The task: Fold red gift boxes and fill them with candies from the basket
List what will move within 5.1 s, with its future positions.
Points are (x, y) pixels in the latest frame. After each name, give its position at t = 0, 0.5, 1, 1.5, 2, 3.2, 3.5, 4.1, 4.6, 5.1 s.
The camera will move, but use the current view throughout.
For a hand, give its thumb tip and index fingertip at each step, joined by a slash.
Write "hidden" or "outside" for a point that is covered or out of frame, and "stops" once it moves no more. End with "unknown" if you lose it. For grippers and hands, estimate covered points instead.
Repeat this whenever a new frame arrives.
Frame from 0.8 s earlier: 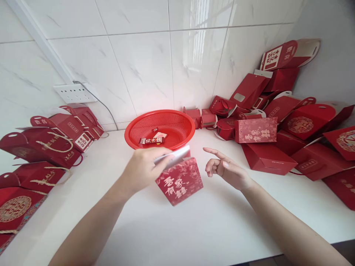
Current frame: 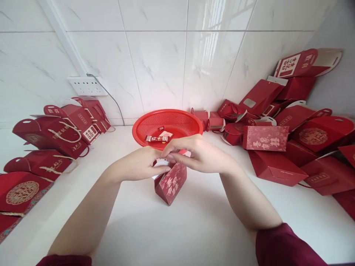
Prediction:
pink-red floral gift box: (171, 181) (179, 185) (182, 175) (176, 172) (179, 176) (179, 170) (179, 170) (179, 170) (188, 185) (183, 170)
long red and white snack packet: (157, 139) (157, 139) (157, 139) (157, 139) (161, 141) (185, 126) (185, 126) (196, 127) (219, 129) (213, 140)
left hand: (170, 166)/(170, 170) (177, 195)/(182, 179) (163, 159)/(175, 151) (168, 164)/(178, 165) (175, 194)/(186, 170) (179, 147)/(174, 153) (178, 148)/(171, 157) (177, 161)/(180, 155) (175, 214)/(192, 184) (174, 195)/(190, 166)
right hand: (173, 156)/(166, 162) (193, 176)/(184, 175) (191, 163)/(188, 165) (161, 130)/(156, 132) (170, 144)/(166, 141) (177, 131)/(177, 142) (178, 132)/(178, 143) (196, 118)/(196, 124) (237, 112)/(224, 125) (232, 121)/(227, 122)

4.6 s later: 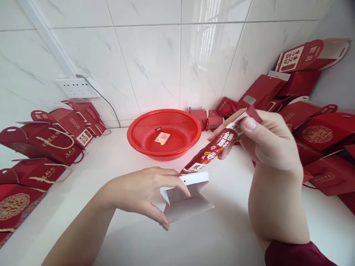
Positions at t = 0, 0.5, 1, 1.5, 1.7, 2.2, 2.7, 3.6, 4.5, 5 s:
pink-red floral gift box: (186, 198) (181, 182) (181, 184) (179, 183) (181, 183) (186, 190) (185, 188) (181, 181) stops
long red and white snack packet: (219, 144) (211, 160) (179, 179) (184, 176) (186, 178) (187, 169) stops
red candy packet: hidden hidden hidden hidden hidden hidden hidden (175, 138) (190, 151) hidden
left hand: (172, 235)/(190, 198) (171, 212)/(188, 175) (169, 203)/(184, 171) (168, 199)/(181, 170) (168, 204)/(185, 173) (171, 218)/(191, 186) (170, 217)/(190, 184) (170, 208)/(187, 177) (170, 197)/(187, 164) (170, 173)/(179, 149)
right hand: (240, 120)/(225, 135) (234, 132)/(229, 133) (186, 166)/(181, 173) (191, 164)/(185, 171) (191, 161)/(189, 169) (193, 151)/(192, 153) (188, 134)/(183, 137) (179, 141)/(172, 133) (196, 163)/(193, 148) (191, 145)/(185, 143)

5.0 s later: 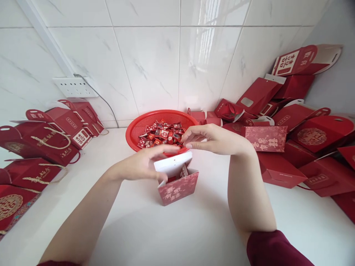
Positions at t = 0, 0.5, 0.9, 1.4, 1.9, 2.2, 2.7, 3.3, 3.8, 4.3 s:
pink-red floral gift box: (177, 182) (177, 182) (177, 182) (177, 182) (177, 182) (177, 182) (177, 182) (176, 180) (169, 176) (168, 175)
left hand: (167, 174)/(177, 150) (158, 145)/(155, 143) (159, 147)/(159, 143) (160, 148)/(162, 146) (166, 138)/(162, 141) (155, 128)/(153, 132) (170, 178)/(170, 136) (167, 174)/(169, 167) (165, 166)/(160, 172) (162, 166)/(158, 172)
right hand: (189, 147)/(183, 144) (191, 149)/(189, 146) (199, 142)/(196, 140) (205, 140)/(202, 138) (206, 139)/(203, 138) (207, 139)/(205, 138) (204, 153)/(198, 148) (193, 167)/(187, 160) (185, 162)/(180, 169) unknown

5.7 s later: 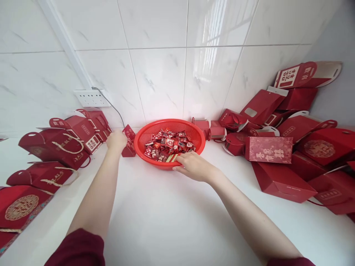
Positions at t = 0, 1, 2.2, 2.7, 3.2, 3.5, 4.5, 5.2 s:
pink-red floral gift box: (129, 141) (143, 120) (140, 126) stops
red gift box with cord handles: (236, 143) (236, 143) (226, 134) (208, 186) (178, 192) (181, 188) (189, 186) (184, 190)
left hand: (128, 133)/(122, 137) (147, 111)/(139, 106) (189, 199)/(197, 185) (185, 177)/(194, 176) (177, 197)/(182, 191) (180, 208)/(188, 211) (186, 201)/(188, 200) (184, 206)/(173, 205)
right hand: (175, 168)/(179, 167) (201, 139)/(199, 136) (243, 125)/(239, 127) (217, 163)/(208, 167) (185, 181)/(185, 188) (184, 177)/(177, 186) (183, 177)/(180, 182) (194, 196)/(185, 193)

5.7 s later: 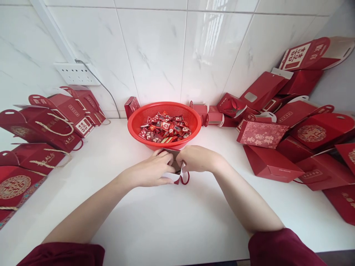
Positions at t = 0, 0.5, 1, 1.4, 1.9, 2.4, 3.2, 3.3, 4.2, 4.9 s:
red gift box with cord handles: (175, 167) (172, 170) (174, 172) (172, 174) (177, 179) (179, 181) (177, 175) (175, 170) (170, 164) (171, 164)
left hand: (175, 182)/(177, 177) (174, 185)/(168, 171) (167, 184)/(173, 161) (163, 184)/(168, 173) (163, 190)/(172, 177) (178, 180)/(168, 157) (178, 186)/(167, 151) (175, 181)/(164, 150) (170, 175)/(162, 149) (171, 175)/(164, 149)
right hand: (189, 169)/(182, 171) (189, 176)/(184, 178) (189, 178)/(184, 180) (192, 179)/(186, 179) (184, 163)/(185, 159) (183, 163)/(184, 164) (188, 150)/(181, 163) (190, 149)/(185, 157) (169, 140)/(171, 134) (171, 129)/(173, 127)

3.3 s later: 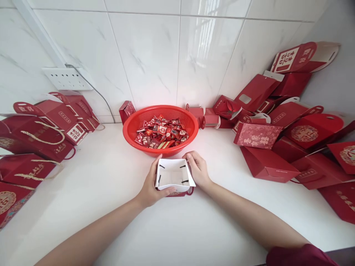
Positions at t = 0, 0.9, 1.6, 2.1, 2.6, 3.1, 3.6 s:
red gift box with cord handles: (174, 177) (168, 171) (170, 171) (168, 175) stops
red and white candy packet: hidden (171, 136) (169, 131) (172, 162) (167, 175) stops
red and white candy packet: hidden hidden hidden hidden hidden (157, 136) (172, 131)
left hand: (174, 189)/(162, 156) (169, 182)/(160, 155) (170, 183)/(162, 156) stops
right hand: (189, 154)/(184, 162) (167, 144)/(168, 138) (169, 134)/(171, 132) (173, 149)/(165, 148) (158, 137)/(153, 137) (157, 139)/(158, 140) (174, 131)/(174, 134)

